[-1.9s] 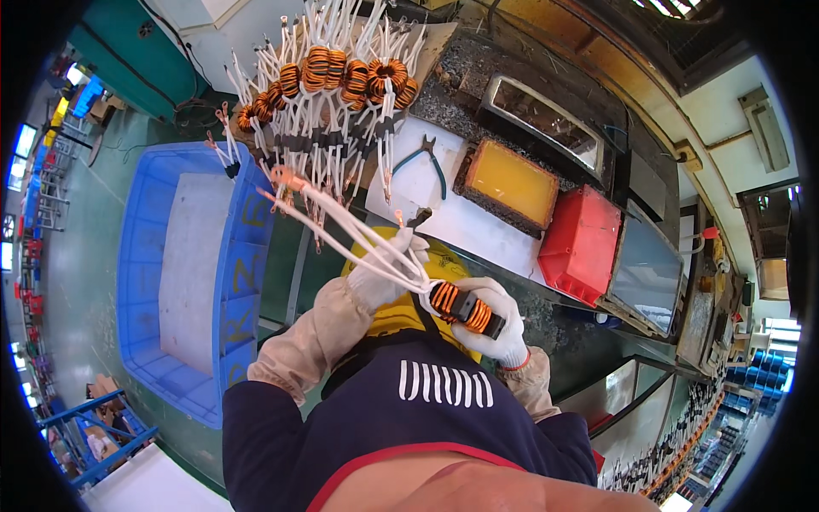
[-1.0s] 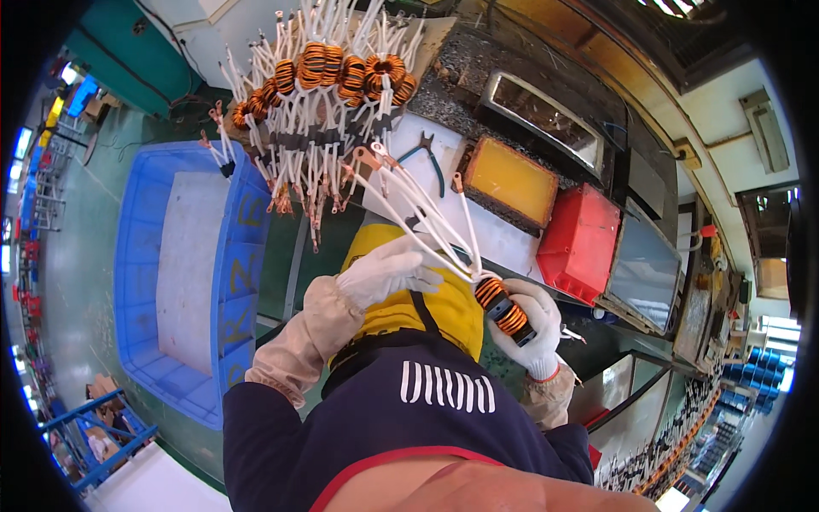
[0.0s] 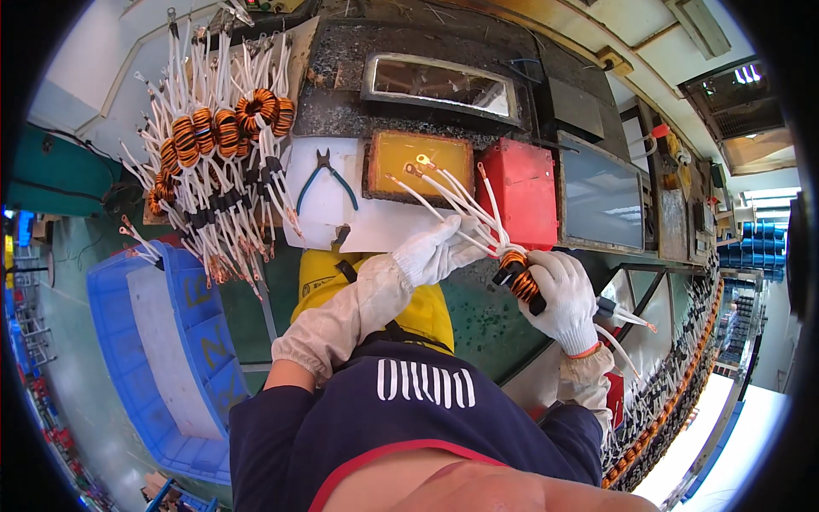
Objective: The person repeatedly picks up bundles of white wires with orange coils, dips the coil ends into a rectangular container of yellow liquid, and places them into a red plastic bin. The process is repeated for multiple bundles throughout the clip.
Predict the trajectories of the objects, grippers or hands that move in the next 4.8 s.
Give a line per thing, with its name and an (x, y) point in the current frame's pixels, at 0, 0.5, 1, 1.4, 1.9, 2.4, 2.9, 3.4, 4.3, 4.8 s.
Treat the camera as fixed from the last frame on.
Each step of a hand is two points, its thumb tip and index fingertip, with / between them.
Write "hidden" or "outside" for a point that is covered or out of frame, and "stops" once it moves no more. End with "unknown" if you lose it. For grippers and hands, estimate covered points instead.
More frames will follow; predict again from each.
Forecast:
orange coil with white wires: (517, 274) (512, 268) (512, 271) (476, 264) (477, 263) (520, 244) (524, 178) (516, 154) (515, 144) (519, 145)
left hand: (453, 216)/(477, 221) (449, 213)/(472, 219) (449, 210)/(470, 219) (432, 204)/(445, 209) (429, 202)/(443, 207) (457, 177)/(475, 179) (468, 126)/(486, 128) (463, 113)/(477, 114) stops
right hand: (528, 298)/(534, 270) (522, 293)/(528, 264) (511, 292)/(522, 271) (475, 286)/(479, 264) (475, 285)/(481, 258) (518, 262)/(530, 243) (533, 198)/(542, 174) (530, 171)/(534, 147) (529, 160)/(533, 138) (531, 160)/(534, 138)

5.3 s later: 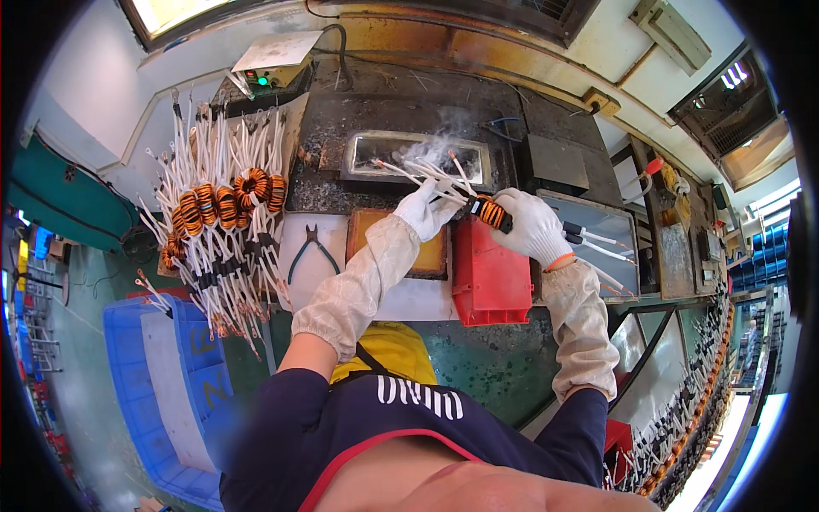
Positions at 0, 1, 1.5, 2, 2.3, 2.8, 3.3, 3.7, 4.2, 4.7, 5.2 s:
orange coil with white wires: (489, 212) (488, 211) (488, 213) (487, 212) (488, 212) (488, 213) (494, 215) (510, 226) (523, 242) (529, 235) (503, 208)
left hand: (431, 178)/(446, 180) (427, 178)/(443, 181) (428, 177)/(444, 181) (428, 179)/(445, 183) (429, 179)/(447, 183) (429, 179)/(448, 183) (435, 180)/(452, 185) (449, 186)/(467, 192) (461, 194)/(480, 202) (472, 175)/(486, 177) (474, 252)/(475, 247)
right hand: (497, 228)/(500, 205) (498, 226)/(500, 207) (496, 227)/(499, 206) (496, 227)/(499, 207) (497, 228)/(500, 207) (500, 228)/(501, 208) (505, 232)/(507, 210) (520, 245)/(524, 221) (531, 258)/(537, 236) (534, 247)/(534, 234) (513, 208)/(502, 202)

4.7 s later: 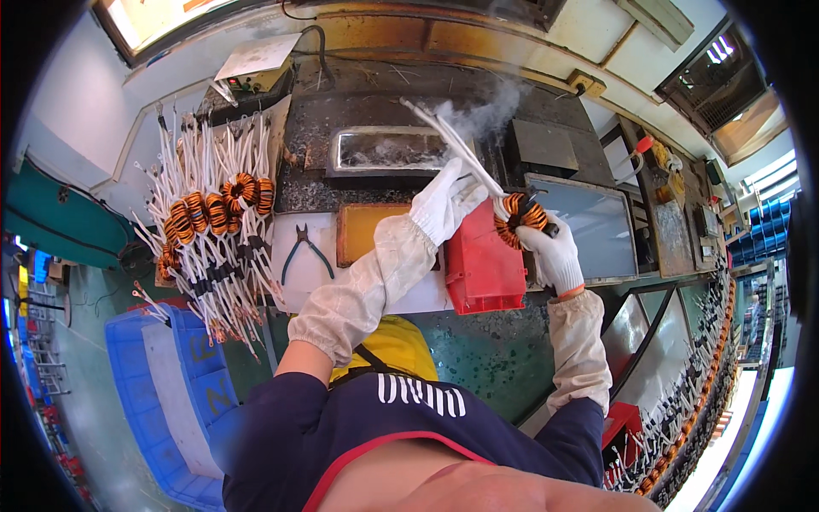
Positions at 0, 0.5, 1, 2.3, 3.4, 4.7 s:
orange coil with white wires: (518, 219) (491, 194) (491, 194) (488, 195) (492, 196) (387, 211)
left hand: (456, 163)/(471, 163) (464, 240)/(465, 235) (464, 269)/(464, 253) unknown
right hand: (524, 230)/(523, 217) (501, 193)/(490, 188) (502, 191)/(493, 186) (500, 193)/(491, 189) (505, 195)/(493, 186) (432, 216)/(402, 211)

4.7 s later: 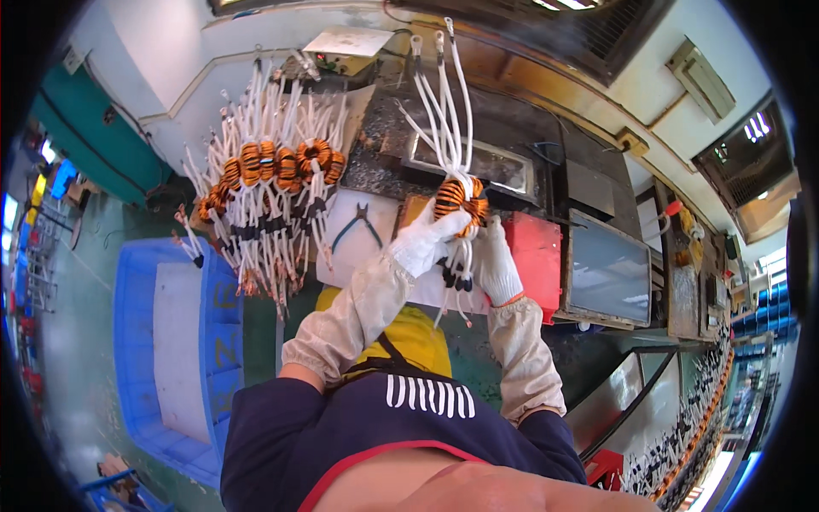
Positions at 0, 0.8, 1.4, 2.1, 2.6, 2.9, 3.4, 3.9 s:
orange coil with white wires: (459, 205) (359, 215) (358, 224) stops
left hand: (461, 215)/(464, 197) (376, 227)/(358, 218) (371, 234)/(353, 224) stops
right hand: (496, 219)/(468, 211) (526, 249)/(523, 244) stops

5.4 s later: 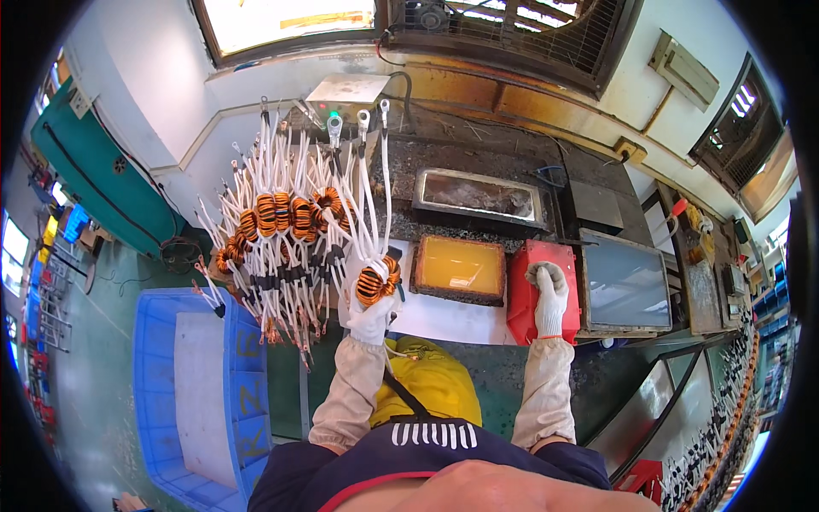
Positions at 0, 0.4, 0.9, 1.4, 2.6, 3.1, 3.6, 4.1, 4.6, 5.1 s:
orange coil with white wires: (376, 280) (379, 282) (365, 288) (367, 287) (306, 231) (316, 236) (317, 238) (316, 238) (318, 241) (318, 245)
left hand: (388, 301)/(370, 264) (380, 303)/(378, 263) (353, 293)/(367, 276) (363, 292)/(372, 276) (322, 236)/(309, 228) (331, 240)/(307, 239) (333, 242)/(305, 239) (332, 241)/(301, 234) (334, 245)/(301, 234) (310, 266)/(305, 260)

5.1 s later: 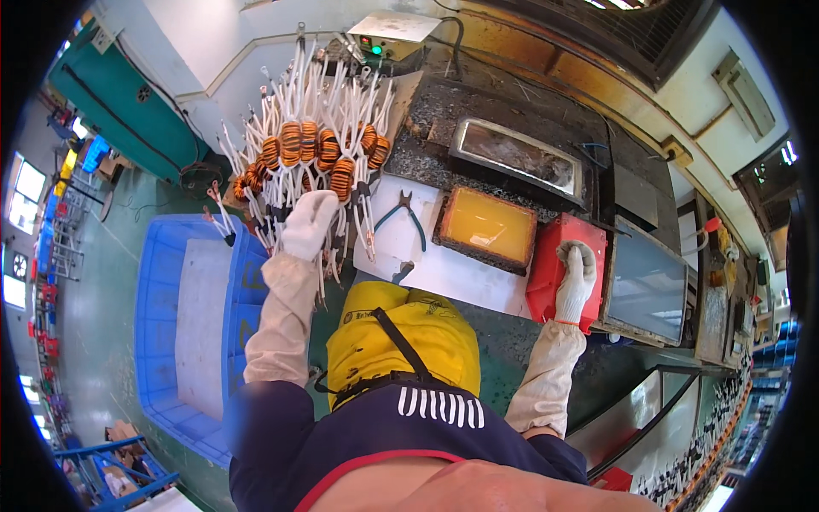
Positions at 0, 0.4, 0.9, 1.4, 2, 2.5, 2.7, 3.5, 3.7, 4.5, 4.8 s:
orange coil with white wires: (229, 237) (229, 237) (229, 237) (229, 237) (230, 241) (226, 245) (226, 266) (285, 311) (395, 338) (423, 336) (430, 332)
left hand: (331, 201)/(327, 194) (212, 235)/(216, 233) (237, 269)/(242, 280) (241, 293)/(238, 297) (242, 299)/(242, 302) (235, 303)/(240, 305) (225, 296)/(229, 301) (300, 289)/(285, 302) (413, 314)/(394, 318) (373, 273)/(381, 280) (361, 274)/(378, 276)

